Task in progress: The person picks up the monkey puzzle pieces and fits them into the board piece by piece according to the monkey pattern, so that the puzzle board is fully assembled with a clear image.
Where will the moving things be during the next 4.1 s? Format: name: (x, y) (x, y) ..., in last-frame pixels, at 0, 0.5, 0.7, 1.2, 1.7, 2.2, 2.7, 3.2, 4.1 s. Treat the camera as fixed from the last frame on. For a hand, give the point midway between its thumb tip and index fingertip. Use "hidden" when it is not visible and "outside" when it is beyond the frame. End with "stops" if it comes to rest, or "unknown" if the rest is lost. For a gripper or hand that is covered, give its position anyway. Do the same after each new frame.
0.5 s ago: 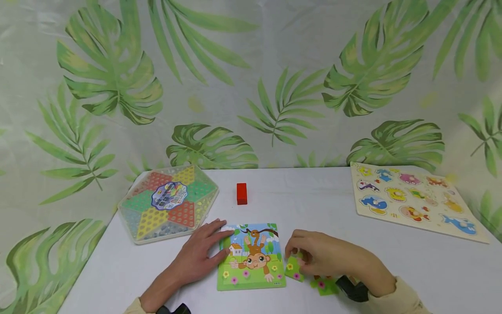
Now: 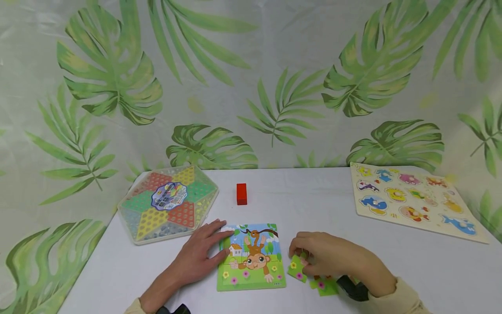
green puzzle piece with yellow and pink flowers: (299, 268) (300, 270) (300, 270) (289, 263) (250, 271) (238, 270) (233, 273) stops
right hand: (299, 263) (301, 266) (301, 266) (291, 256) (255, 261) (238, 267) (232, 265) (236, 276) (234, 277)

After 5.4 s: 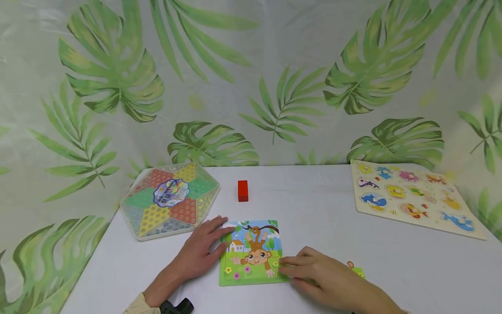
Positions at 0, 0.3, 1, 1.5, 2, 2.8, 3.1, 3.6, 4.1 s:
green puzzle piece with pink flower and monkey chin: hidden hidden (326, 274) (326, 274) (322, 272) (317, 268) (304, 258) (289, 253) (280, 252)
right hand: (287, 273) (300, 269) (321, 269) (321, 274) (316, 270) (313, 269) (301, 261) (287, 254) (276, 252)

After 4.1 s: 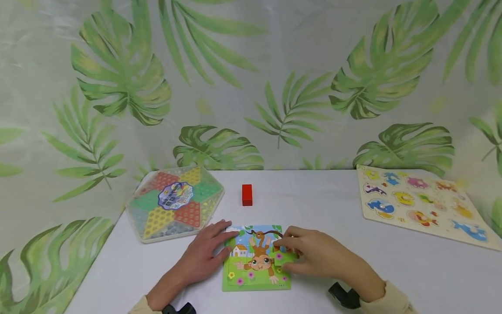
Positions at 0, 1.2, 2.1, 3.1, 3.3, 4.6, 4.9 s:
green puzzle piece with pink flower and monkey chin: (284, 257) (262, 271) (255, 275) stops
right hand: (280, 258) (265, 269) (258, 276) (267, 276) (269, 273) (299, 239) (308, 232)

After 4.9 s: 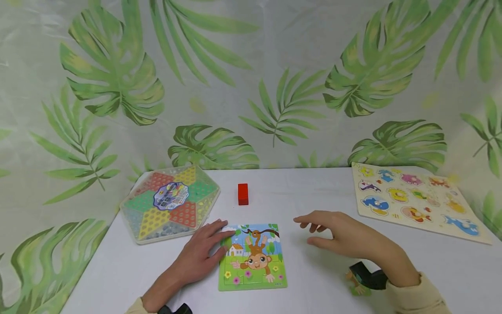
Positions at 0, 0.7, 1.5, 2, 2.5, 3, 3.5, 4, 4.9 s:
green puzzle piece with monkey arm and yellow flower: (358, 283) (358, 283) (358, 283) (357, 283) (358, 282) (357, 283) (348, 272) (338, 263) (332, 262)
right hand: (303, 230) (317, 238) (336, 268) (336, 268) (340, 269) (345, 273) (335, 264) (332, 259) (329, 262)

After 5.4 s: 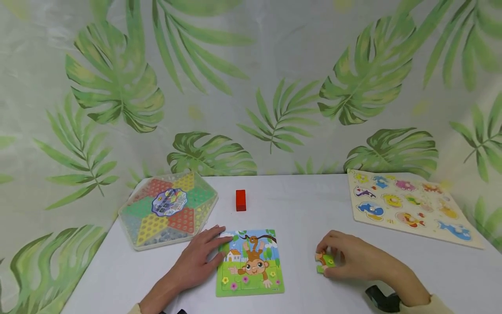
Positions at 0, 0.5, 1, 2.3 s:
green puzzle piece with monkey arm and yellow flower: (325, 263) (312, 254) (292, 249) hidden
right hand: (321, 261) (308, 254) (288, 251) unknown

